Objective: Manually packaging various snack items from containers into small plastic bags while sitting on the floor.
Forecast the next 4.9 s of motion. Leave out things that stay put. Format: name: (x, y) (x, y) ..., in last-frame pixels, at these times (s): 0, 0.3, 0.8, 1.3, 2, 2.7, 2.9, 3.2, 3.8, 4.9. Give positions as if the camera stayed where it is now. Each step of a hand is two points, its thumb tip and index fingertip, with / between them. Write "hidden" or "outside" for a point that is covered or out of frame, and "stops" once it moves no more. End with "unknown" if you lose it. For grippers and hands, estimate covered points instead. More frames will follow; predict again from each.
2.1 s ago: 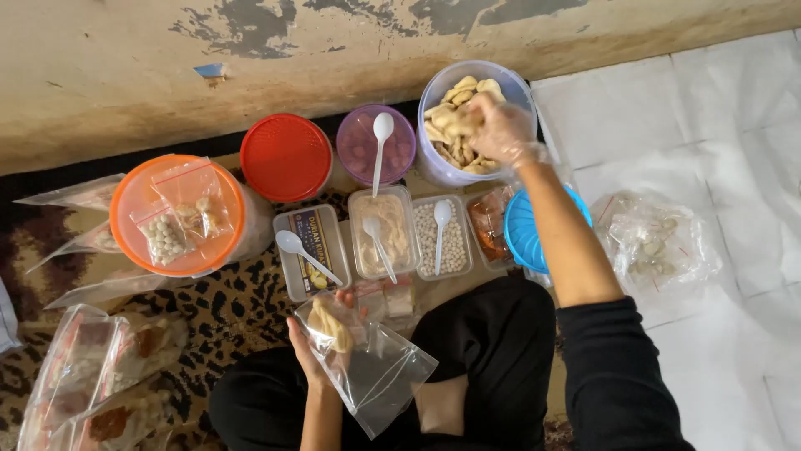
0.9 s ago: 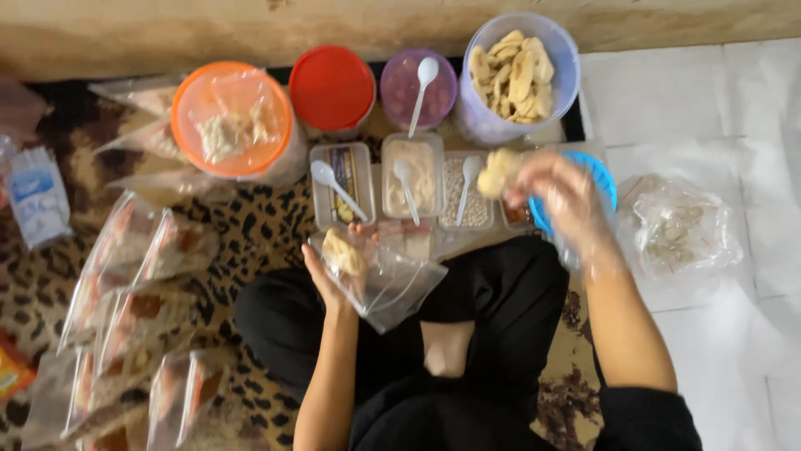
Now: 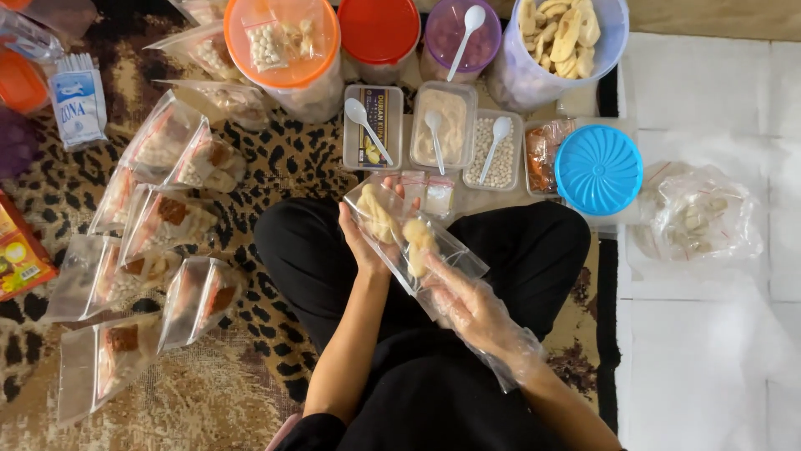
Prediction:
clear zip bag of pale snacks: (411, 247) (415, 252) (419, 254) (423, 256) (425, 256) (423, 253) (422, 255) (422, 254) (426, 256) (362, 214)
handful of pale yellow snack pieces: (419, 243) (401, 234) (395, 222) (400, 214) (402, 210) (413, 220) (413, 216) (416, 220) (418, 220) (355, 187)
left hand: (341, 202)/(377, 183) (348, 204)/(390, 181) (356, 205)/(394, 185) (358, 203)/(398, 182) (367, 199)/(413, 183) (365, 201)/(406, 186) (368, 206)/(402, 193) (371, 205)/(404, 192) (375, 204)/(415, 193) (311, 182)/(347, 168)
right hand: (441, 295)/(425, 255) (414, 283)/(408, 234) (420, 278)/(404, 244) (424, 260)/(409, 226) (419, 257)/(407, 222) (435, 284)/(414, 265) (431, 277)/(408, 251) (432, 282)/(406, 259) (437, 286)/(409, 250) (558, 182)/(565, 178)

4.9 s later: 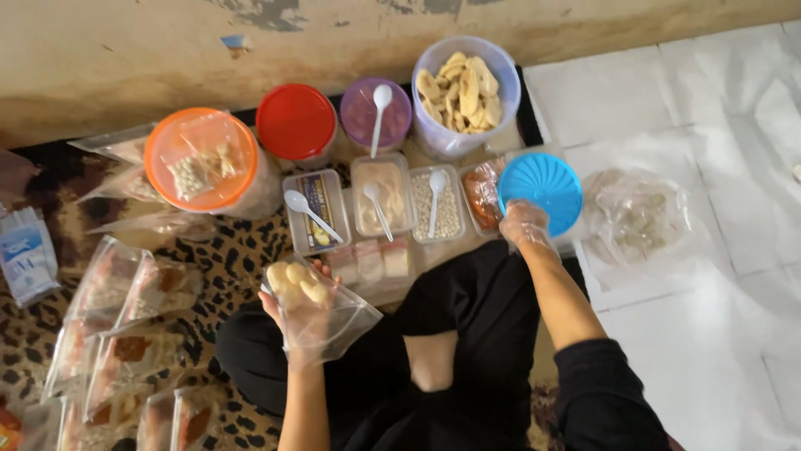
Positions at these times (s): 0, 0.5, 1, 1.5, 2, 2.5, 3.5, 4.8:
clear zip bag of pale snacks: (319, 307) (330, 311) (325, 305) (329, 302) (335, 307) (334, 308) (336, 303) (302, 262)
handful of pale yellow snack pieces: (307, 283) (317, 278) (311, 274) (315, 270) (319, 273) (318, 276) (319, 272) (284, 240)
round blue lid: (541, 194) (540, 112) (466, 88) stops
round red lid: (297, 121) (297, 121) (297, 121) (297, 121) (297, 121) (297, 121) (388, 41) (457, 90)
white plastic spoon: (379, 116) (379, 116) (379, 116) (379, 116) (379, 116) (379, 116) (379, 116) (323, 95)
left hand: (261, 291)/(295, 266) (269, 282)/(308, 258) (264, 280)/(305, 257) (268, 276)/(307, 253) (271, 280)/(304, 254) (272, 283)/(304, 258) (276, 275)/(306, 251) (239, 248)/(272, 226)
right hand: (505, 219)/(511, 213) (525, 150)/(527, 135) (435, 130)/(449, 128) (429, 131)/(445, 123) (448, 112)/(446, 87) (436, 104)/(450, 71) (409, 85)/(410, 76) (306, 89)/(308, 89)

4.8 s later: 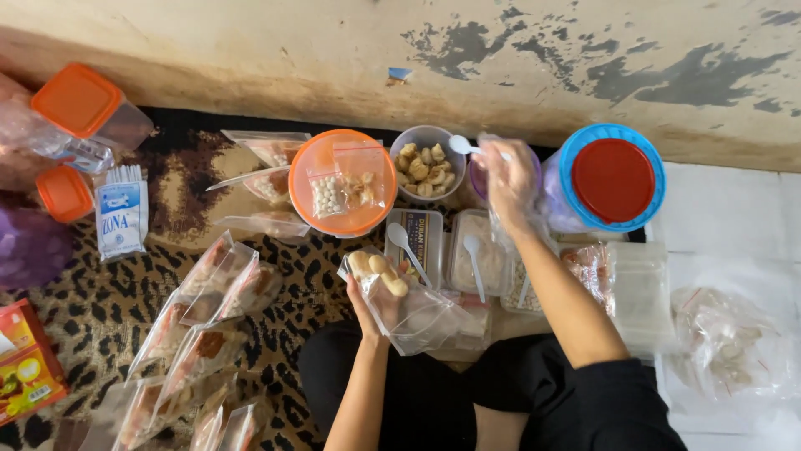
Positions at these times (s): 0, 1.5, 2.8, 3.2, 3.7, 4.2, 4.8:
clear zip bag of pale snacks: (400, 303) (393, 289) (389, 300) (390, 306) (399, 302) stops
white plastic spoon: (476, 149) (440, 173) (451, 344) (467, 199) (441, 161) (430, 163) (417, 165)
round tan snack piece: hidden (415, 169) (391, 284) (398, 290) (401, 284) stops
left hand: (344, 273)/(377, 256) (339, 273)/(375, 253) (339, 276)/(383, 256) (349, 273)/(393, 255) (354, 268)/(394, 251) stops
right hand: (482, 148)/(480, 147) (464, 190)/(448, 180) (474, 353)/(473, 342) (486, 209)/(481, 204) (458, 164)/(457, 168) (446, 162)/(454, 170) (426, 164)/(433, 169)

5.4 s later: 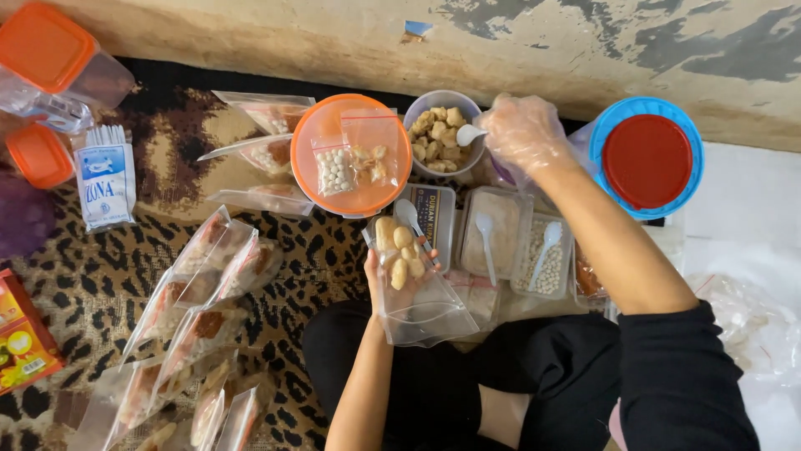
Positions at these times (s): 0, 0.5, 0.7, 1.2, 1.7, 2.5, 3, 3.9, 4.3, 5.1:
white plastic spoon: (477, 133) (440, 141) (454, 145) (445, 124) (466, 117) (440, 131) (440, 152) (433, 136) (429, 129) (475, 162)
round pale yellow snack piece: hidden hidden hidden hidden hidden hidden hidden hidden (415, 129) (452, 156)
right hand: (493, 132)/(498, 135) (459, 149)/(457, 157) (480, 145)/(478, 153) (451, 135)/(456, 132) (483, 121)/(483, 128) (453, 138)/(442, 136) (454, 154)/(443, 150) (442, 130)/(443, 134) (441, 130)/(437, 132) (495, 168)/(482, 159)

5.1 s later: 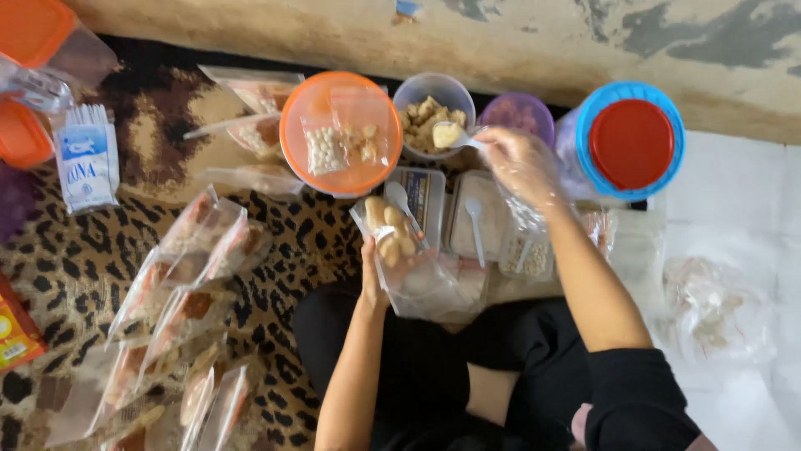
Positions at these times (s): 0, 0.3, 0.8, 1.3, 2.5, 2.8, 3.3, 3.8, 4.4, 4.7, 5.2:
clear zip bag of pale snacks: (407, 259) (411, 267) (423, 291) (433, 327) (439, 331) (440, 333) (438, 329) (439, 330) (402, 301) (412, 295) (418, 294)
round red lid: (631, 144) (631, 144) (631, 144) (631, 144) (631, 144) (631, 144) (631, 144) (631, 144) (631, 144) (629, 142) (638, 110)
white plastic spoon: (468, 140) (519, 238) (497, 372) (490, 386) (496, 385) (497, 401) (496, 388) (484, 384) (625, 269) (634, 143) (605, 118)
round pale yellow snack piece: (446, 134) (494, 226) (468, 358) (446, 321) (444, 316) (441, 317) (436, 323) (434, 321) hidden hidden hidden
left hand: (364, 231)/(399, 218) (378, 230)/(365, 223) (395, 268)/(387, 255) (377, 296)/(422, 273) (381, 295)/(418, 270) (380, 294)/(416, 270) (381, 294)/(421, 269) (379, 292)/(418, 268) (351, 268)/(395, 251) (359, 260)/(394, 239) (363, 253)/(394, 232)
right hand: (488, 146)/(475, 138) (550, 247)/(530, 228) (512, 376)/(507, 362) (512, 394)/(518, 403) (514, 408)/(513, 393) (515, 427)/(511, 408) (509, 403)/(515, 394) (496, 399)/(506, 388) (636, 297)/(625, 288) (608, 186)/(646, 159) (631, 140)/(646, 140)

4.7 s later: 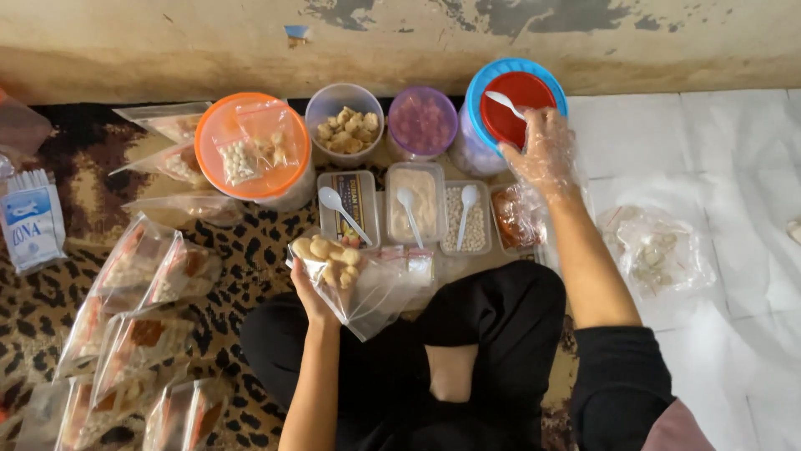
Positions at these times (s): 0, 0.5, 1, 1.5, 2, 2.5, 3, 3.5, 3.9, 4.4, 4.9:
round red lid: (517, 109) (513, 78) (348, 105) (335, 113) stops
white plastic spoon: (508, 105) (484, 91) (335, 164) (329, 169) (335, 103) (342, 107) (325, 108) stops
left hand: (292, 256)/(325, 234) (296, 250)/(326, 228) (299, 243)/(329, 229) (294, 243)/(328, 224) (295, 243)/(327, 224) (291, 243)/(325, 224) (273, 256)/(314, 222) (281, 257)/(316, 223) stops
right hand: (502, 148)/(524, 117) (512, 106)/(521, 102) (350, 132)/(356, 136) (342, 159)/(348, 147) (356, 111)/(349, 94) (364, 130)/(361, 107) (289, 195)/(253, 172) (258, 193)/(261, 170) (266, 170)/(260, 167) (258, 184)/(246, 167) (266, 187)/(269, 175)

